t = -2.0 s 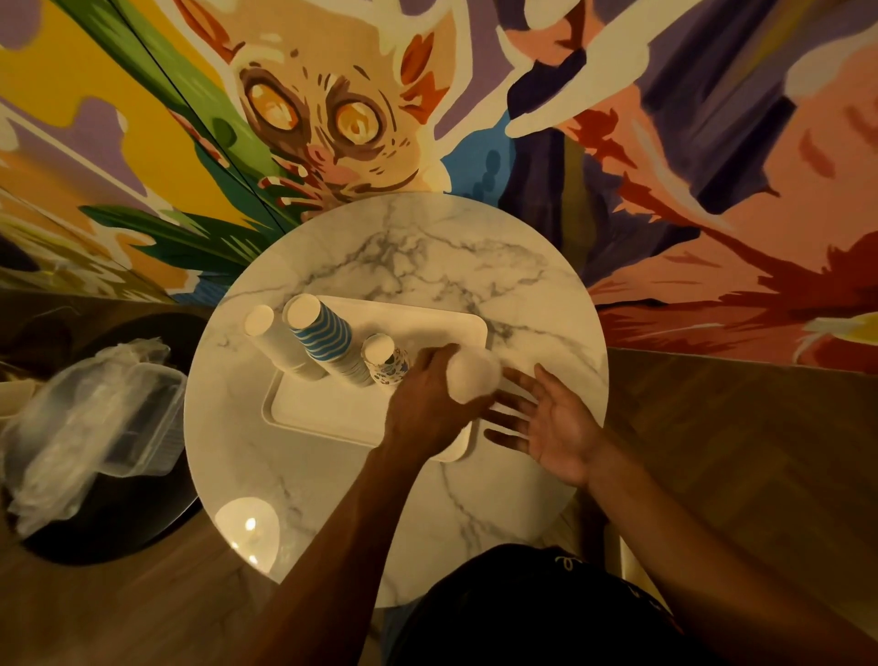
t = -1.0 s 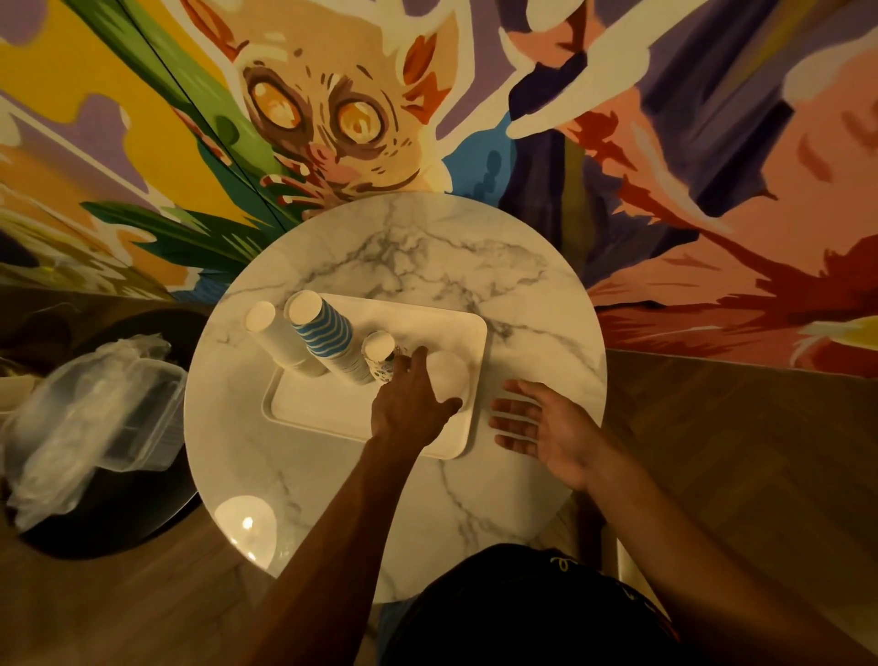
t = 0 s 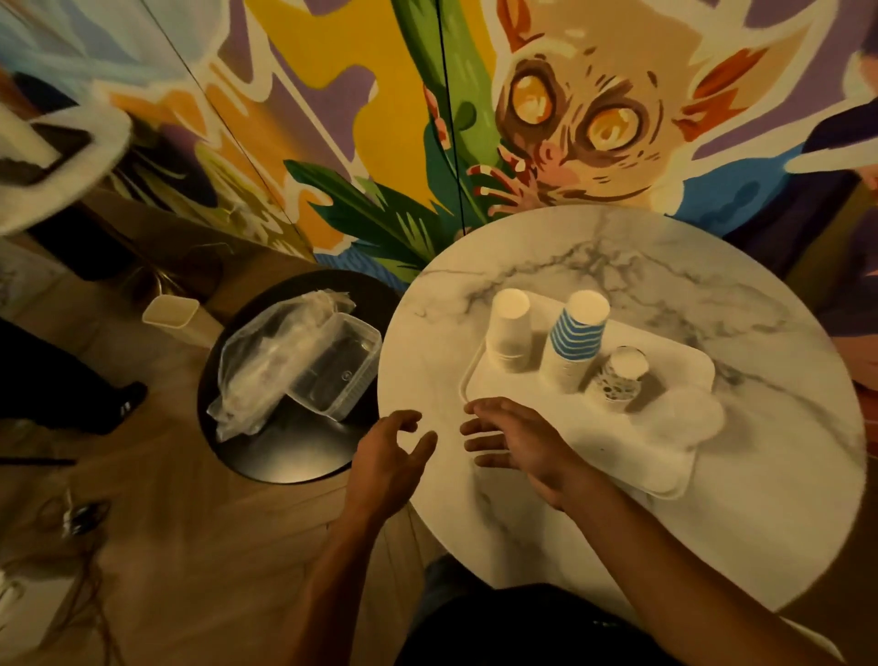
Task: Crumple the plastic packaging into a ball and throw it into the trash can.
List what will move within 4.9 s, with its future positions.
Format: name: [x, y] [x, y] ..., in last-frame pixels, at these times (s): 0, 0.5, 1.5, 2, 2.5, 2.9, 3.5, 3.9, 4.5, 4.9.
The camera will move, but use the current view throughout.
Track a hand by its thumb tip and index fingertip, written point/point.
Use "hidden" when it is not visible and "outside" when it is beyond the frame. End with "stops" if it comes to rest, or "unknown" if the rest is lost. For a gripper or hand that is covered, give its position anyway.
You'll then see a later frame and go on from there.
wide clear plastic bag: [272, 354] [272, 354] [289, 348] [266, 332] [287, 279] [381, 227] [574, 235] [599, 245] [568, 257] [563, 287]
left hand: [435, 430]/[417, 410] [361, 416]/[356, 397] [254, 332]/[234, 319] [230, 300]/[234, 309] [212, 234]/[223, 235] [278, 178]/[287, 170] [434, 151]/[450, 116] [547, 118]/[568, 117] [509, 270]/[539, 167] [488, 258]/[517, 219]
right hand: [479, 404]/[465, 410] [415, 393]/[414, 387] [271, 323]/[274, 326] [278, 315]/[287, 322] [288, 243]/[290, 253] [427, 184]/[423, 167] [822, 143]/[831, 75] [650, 228]/[749, 19] [624, 235]/[625, 210] [602, 316]/[626, 246]

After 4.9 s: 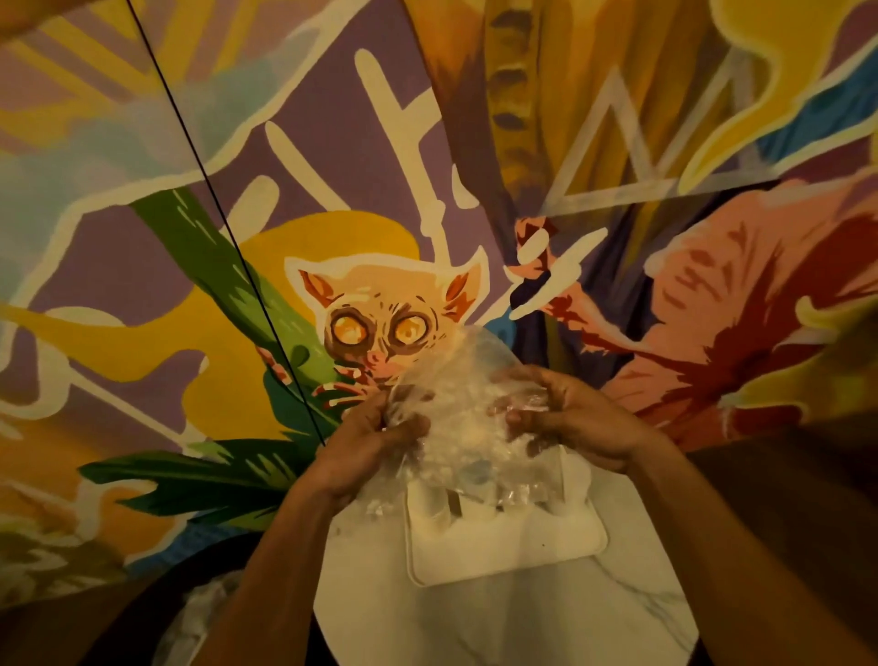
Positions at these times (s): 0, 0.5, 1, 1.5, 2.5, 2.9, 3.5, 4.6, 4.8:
wide clear plastic bag: [466, 423] [598, 400] [759, 447] [751, 446] [769, 590] [810, 575] outside outside outside
left hand: [427, 422]/[429, 393] [500, 406]/[533, 402] [650, 427]/[696, 430] [646, 407]/[664, 388] [752, 576]/[741, 528] [766, 555]/[763, 522] [831, 527]/[858, 525] [785, 662]/[781, 655] outside
right hand: [510, 415]/[494, 381] [635, 388]/[636, 379] [723, 429]/[682, 423] [735, 461]/[724, 454] [752, 589]/[716, 545] [789, 586]/[776, 562] outside outside/[839, 665] outside

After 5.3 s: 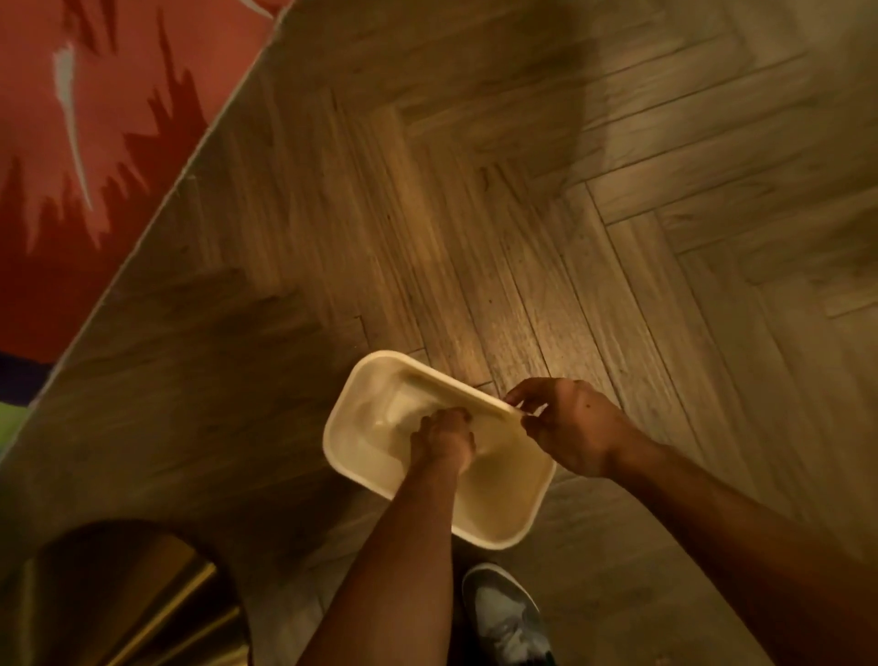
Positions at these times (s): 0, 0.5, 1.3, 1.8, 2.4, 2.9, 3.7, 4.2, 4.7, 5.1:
wide clear plastic bag: [414, 423] [463, 472] hidden hidden hidden hidden hidden hidden hidden hidden
left hand: [475, 432]/[469, 418] [425, 420]/[434, 405] unknown
right hand: [524, 416]/[504, 400] [536, 414]/[507, 370] unknown

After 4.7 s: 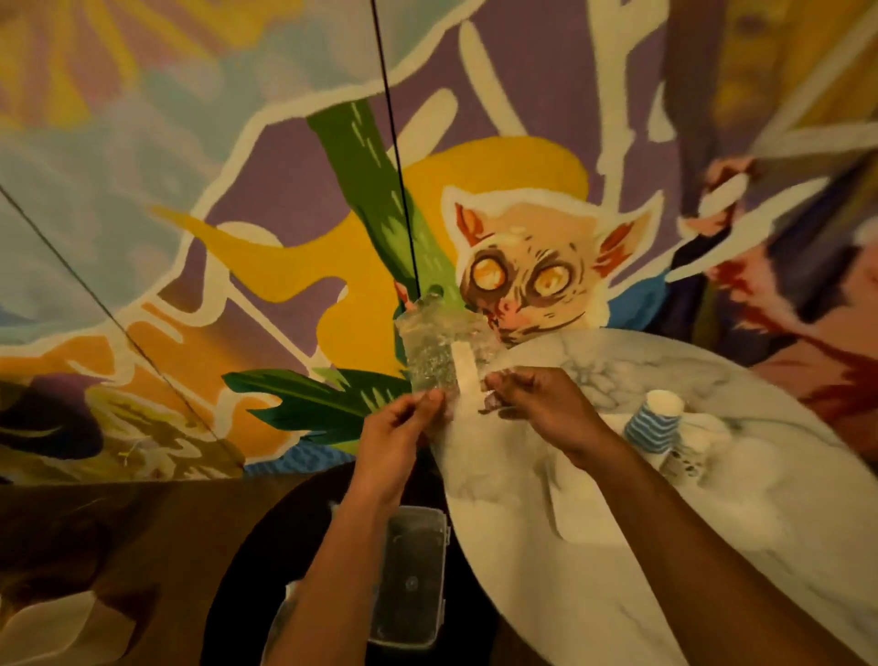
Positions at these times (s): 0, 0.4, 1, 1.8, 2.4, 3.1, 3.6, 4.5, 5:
clear plastic sleeve with white label: [464, 398] [710, 341] outside outside outside outside outside outside outside
left hand: [439, 396]/[450, 402] [692, 309]/[692, 318] outside outside outside outside outside outside outside
right hand: [492, 378]/[482, 389] [809, 277]/[764, 311] outside outside outside outside outside outside outside

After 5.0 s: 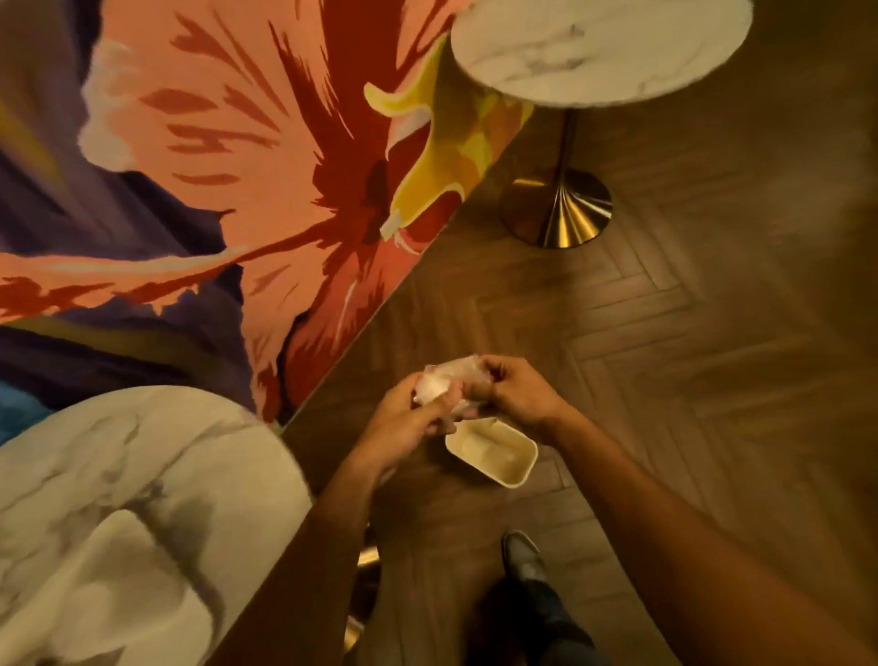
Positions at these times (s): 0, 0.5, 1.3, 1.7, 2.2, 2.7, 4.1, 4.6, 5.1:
clear plastic sleeve with white label: [454, 386] [496, 415] [505, 456] [502, 453] [502, 453] hidden hidden hidden hidden
left hand: [459, 387]/[454, 375] [489, 421]/[489, 418] [512, 460]/[498, 453] [485, 418]/[486, 413] [354, 395]/[354, 380] outside outside outside outside
right hand: [461, 389]/[456, 380] [501, 418]/[502, 416] [528, 433]/[518, 426] [514, 402]/[503, 398] [388, 369]/[362, 360] outside outside outside outside

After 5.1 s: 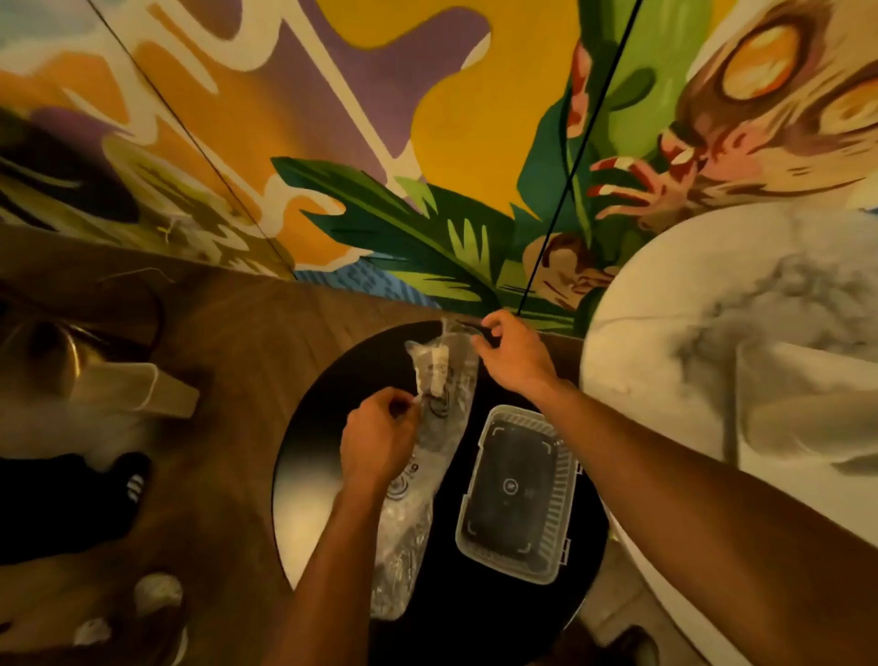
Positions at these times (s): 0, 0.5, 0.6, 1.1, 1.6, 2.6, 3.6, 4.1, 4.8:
printed plastic paper-cup sleeve: [428, 453] [650, 356] [778, 369] hidden hidden hidden hidden hidden hidden
left hand: [418, 399]/[415, 401] [654, 308]/[650, 302] [774, 309]/[748, 289] unknown
right hand: [474, 336]/[482, 328] [647, 382]/[640, 369] [777, 397]/[769, 385] unknown

